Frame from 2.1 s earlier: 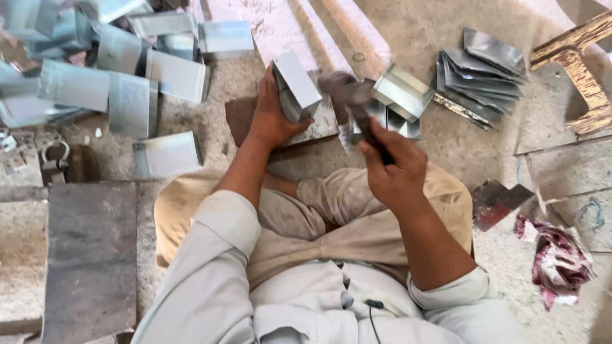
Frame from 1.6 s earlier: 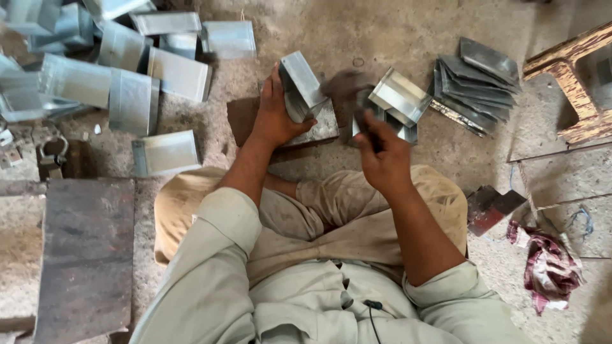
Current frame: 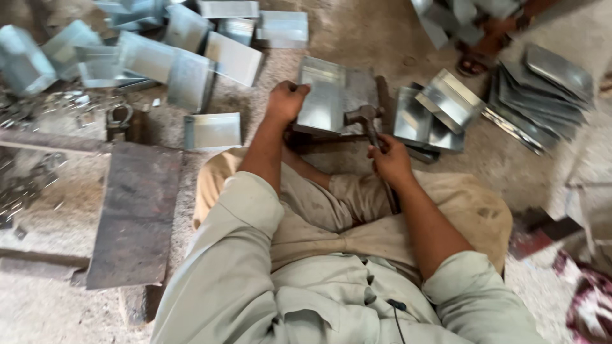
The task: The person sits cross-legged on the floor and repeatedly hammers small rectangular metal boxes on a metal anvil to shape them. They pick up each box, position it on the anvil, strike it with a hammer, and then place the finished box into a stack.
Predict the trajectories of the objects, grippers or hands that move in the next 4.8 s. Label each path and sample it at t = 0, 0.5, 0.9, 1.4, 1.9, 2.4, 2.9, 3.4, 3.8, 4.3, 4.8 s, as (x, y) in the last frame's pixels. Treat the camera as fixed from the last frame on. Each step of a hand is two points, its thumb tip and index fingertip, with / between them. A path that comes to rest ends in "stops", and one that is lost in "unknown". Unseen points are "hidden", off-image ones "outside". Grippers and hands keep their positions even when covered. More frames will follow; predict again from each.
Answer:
hammer: (373, 139) (372, 141) (367, 143) (367, 143) (367, 143) (362, 144) (475, 95) (381, 102) (428, 90) (412, 38) (487, 69)
small rectangular metal box: (320, 96) (180, 2) hidden hidden hidden hidden hidden hidden hidden hidden hidden
small rectangular metal box: (449, 100) (449, 100) (449, 100) (452, 100) (415, 96) (318, 102) (317, 99) (316, 100) (351, 88) (347, 95) (338, 99)
left hand: (306, 86)/(296, 91) (244, 56)/(256, 61) (293, 98)/(284, 89) (292, 90)/(289, 81) (304, 80)/(316, 89) (299, 80)/(294, 61) (319, 106)/(329, 83) (321, 97)/(323, 96) (324, 102)/(327, 82) (330, 94)/(320, 77) (321, 95)/(321, 81)
right hand: (370, 148)/(376, 136) (365, 156)/(379, 129) (424, 113)/(431, 107) (420, 126)/(426, 123) (422, 99)/(425, 109) (356, 144)/(367, 136) (453, 112)/(466, 106) (381, 120)/(389, 92) (413, 110)/(439, 81) (396, 65)/(425, 38) (459, 96)/(498, 70)

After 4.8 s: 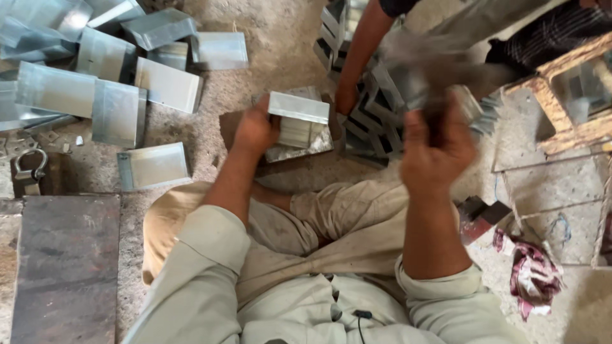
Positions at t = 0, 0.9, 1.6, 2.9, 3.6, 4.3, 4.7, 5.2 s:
hammer: (435, 86) (385, 113) (382, 100) (358, 118) (352, 123) (343, 112) (337, 120) (334, 121)
small rectangular metal box: (297, 118) (287, 117) (279, 113) (300, 114) (271, 125) (272, 119) (274, 126) (280, 119)
left hand: (279, 113)/(277, 100) (268, 110)/(272, 99) (262, 108)/(261, 86) (272, 119)/(273, 95) (274, 109)/(279, 107) (276, 113)/(283, 110) (272, 125)/(281, 112) (287, 129)/(264, 92)
right hand: (413, 111)/(444, 85) (376, 129)/(381, 109) (374, 120)/(388, 91) (353, 131)/(366, 108) (351, 133)/(357, 112) (342, 127)/(347, 100) (338, 133)/(340, 113) (336, 139)/(339, 119)

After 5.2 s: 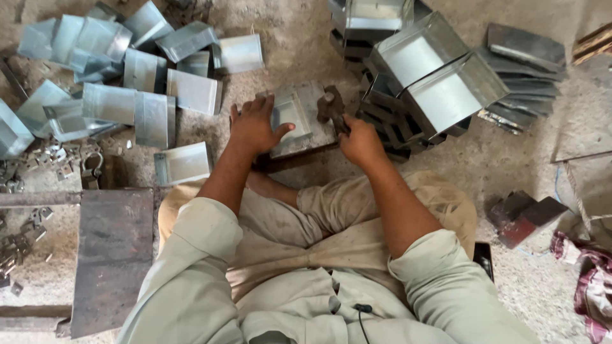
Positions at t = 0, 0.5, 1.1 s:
hammer: (338, 118) (338, 115) (467, 143)
small rectangular metal box: (284, 118) (287, 120) (283, 97)
left hand: (292, 128)/(269, 94) (288, 153)/(271, 94) (300, 132)/(251, 77)
right hand: (341, 135)/(345, 115) (340, 130)/(343, 109) (395, 141)/(400, 123)

